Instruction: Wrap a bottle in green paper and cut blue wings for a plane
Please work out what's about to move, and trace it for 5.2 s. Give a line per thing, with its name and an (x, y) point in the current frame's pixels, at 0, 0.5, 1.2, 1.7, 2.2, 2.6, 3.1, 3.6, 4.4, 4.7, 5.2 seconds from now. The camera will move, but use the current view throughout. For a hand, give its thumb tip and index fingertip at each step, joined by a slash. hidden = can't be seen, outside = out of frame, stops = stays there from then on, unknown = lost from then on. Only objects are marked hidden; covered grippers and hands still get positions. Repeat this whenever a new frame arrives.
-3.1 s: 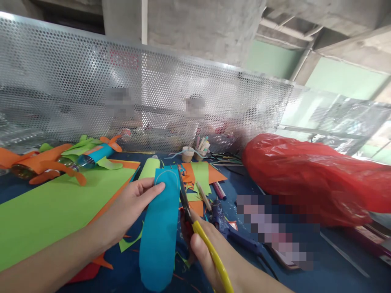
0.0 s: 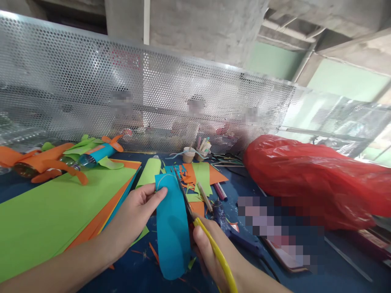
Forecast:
blue paper wing strip: (172, 223) (172, 222) (172, 222) (171, 223) (172, 227) (165, 225) (167, 233) (164, 235) (149, 232) (146, 224) (144, 208)
left hand: (172, 188)/(173, 199) (173, 187)/(175, 197) (171, 184)/(172, 199) (171, 186)/(176, 195) (175, 193)/(177, 194) (176, 191)/(171, 200) (179, 194)/(178, 203) (178, 196)/(177, 203) (172, 188)/(173, 194) (171, 186)/(171, 190) (166, 182)/(164, 176)
right hand: (193, 225)/(184, 241) (193, 226)/(184, 240) (192, 226)/(187, 239) (191, 225)/(189, 239) (193, 238)/(183, 242) (195, 230)/(192, 242) (193, 227)/(186, 235) (196, 228)/(192, 236) (196, 227)/(194, 240) (196, 224)/(197, 239) (191, 219)/(196, 238)

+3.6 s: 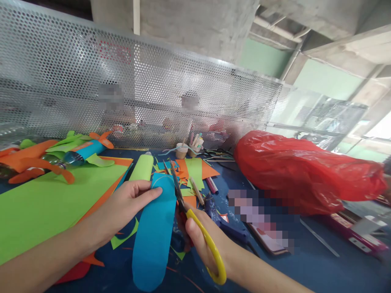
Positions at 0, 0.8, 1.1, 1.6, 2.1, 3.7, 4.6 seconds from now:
blue paper wing strip: (155, 229) (140, 227) (136, 219) (135, 204) (143, 205) (121, 218) (115, 214)
yellow and red handled scissors: (188, 214) (189, 214) (188, 213) (188, 211) (187, 215) (186, 226) (187, 221)
left hand: (168, 190)/(169, 197) (163, 183)/(164, 189) (162, 181)/(163, 185) (157, 177)/(155, 171) (184, 230)/(171, 251) (158, 208)/(157, 233) (151, 201)/(150, 225)
right hand: (186, 219)/(183, 228) (186, 219)/(185, 232) (186, 215)/(188, 231) (182, 211)/(187, 230) (184, 219)/(183, 233) (186, 234)/(171, 239) (186, 225)/(178, 238)

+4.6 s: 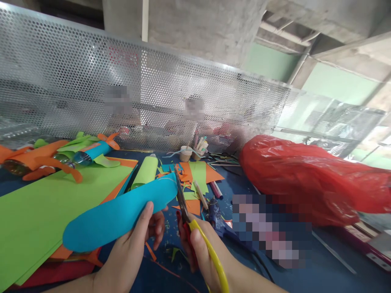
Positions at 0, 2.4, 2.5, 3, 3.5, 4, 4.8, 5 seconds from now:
blue paper wing strip: (121, 215) (140, 179) (137, 181) (137, 182) (141, 185) (140, 186) (142, 182) (143, 181)
yellow and red handled scissors: (192, 225) hidden hidden (186, 231) stops
left hand: (156, 203)/(154, 227) (143, 177)/(147, 189) (148, 178)/(150, 192) (159, 184)/(156, 204) (163, 186)/(157, 207) (161, 188)/(154, 209) (160, 185)/(155, 197) (160, 184)/(154, 195)

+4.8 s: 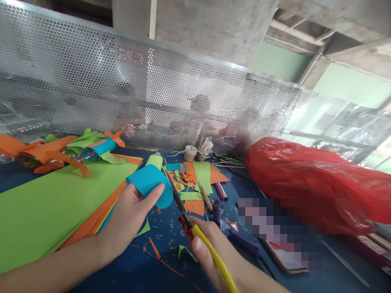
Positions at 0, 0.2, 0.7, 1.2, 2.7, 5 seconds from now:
blue paper wing strip: (149, 180) (150, 179) (151, 176) (151, 177) (158, 183) (168, 220)
yellow and red handled scissors: (194, 230) (193, 230) (193, 230) (193, 229) (196, 220) (196, 226)
left hand: (167, 184)/(162, 196) (167, 183)/(161, 193) (166, 180)/(160, 172) (165, 179)/(161, 172) (172, 190)/(169, 182) (177, 183)/(180, 185)
right hand: (192, 238)/(187, 246) (191, 237)/(189, 245) (190, 241)/(193, 247) (187, 238)/(192, 245) (186, 221)/(189, 241) (193, 247)/(167, 229)

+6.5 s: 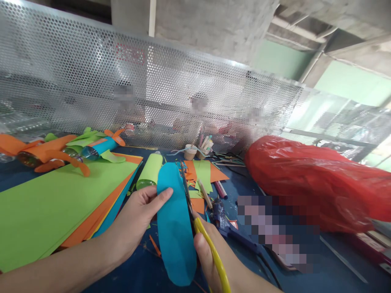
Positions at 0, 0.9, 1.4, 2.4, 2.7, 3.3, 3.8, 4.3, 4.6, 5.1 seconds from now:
blue paper wing strip: (175, 223) (173, 219) (159, 205) (169, 216) (169, 216) (175, 233) (178, 229) (178, 226) (174, 215) (171, 209)
yellow and red handled scissors: (196, 223) (196, 221) (184, 206) (194, 245) stops
left hand: (176, 188)/(178, 200) (174, 187)/(175, 200) (162, 172)/(163, 173) (166, 204)/(177, 211) (174, 223)/(181, 219) (178, 236)/(187, 240) (181, 248)/(185, 247) (181, 243)/(182, 250) (178, 230)/(179, 239) (176, 225)/(180, 233)
right hand: (190, 232)/(176, 231) (189, 225)/(187, 235) (185, 217)/(186, 215) (174, 223)/(185, 231) (176, 222)/(187, 232) (182, 213)/(185, 220) (187, 209)/(191, 218) (187, 207)/(191, 216) (180, 213)/(181, 217) (170, 231)/(173, 228)

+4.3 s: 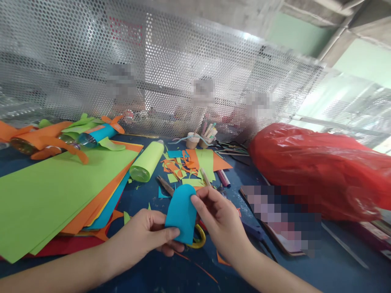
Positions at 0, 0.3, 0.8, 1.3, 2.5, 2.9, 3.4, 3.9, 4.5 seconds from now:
blue paper wing strip: (181, 214) (177, 204) (174, 197) (175, 194) (176, 187) (175, 188) (175, 192) (174, 185) (170, 192)
left hand: (184, 231)/(186, 238) (181, 219)/(182, 227) (180, 213)/(183, 221) (180, 216)/(186, 214) (171, 208)/(179, 204) (169, 207)/(178, 204) (172, 216)/(181, 211) (171, 205)/(181, 200) (163, 192)/(177, 198)
right hand: (191, 196)/(195, 204) (184, 202)/(184, 205) (173, 219)/(176, 216) (175, 214)/(180, 212) (182, 206)/(182, 212) (183, 205)/(183, 209) (176, 217)/(172, 216) (181, 201)/(180, 210) (185, 205)/(179, 210)

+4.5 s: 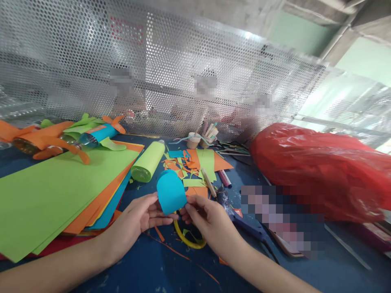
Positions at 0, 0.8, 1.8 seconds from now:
blue paper wing strip: (172, 193) (171, 225) (176, 199)
left hand: (165, 192)/(178, 199) (175, 213)/(176, 199) (147, 170)/(170, 186)
right hand: (186, 205)/(180, 211) (184, 207)/(179, 200) (198, 191)/(187, 194)

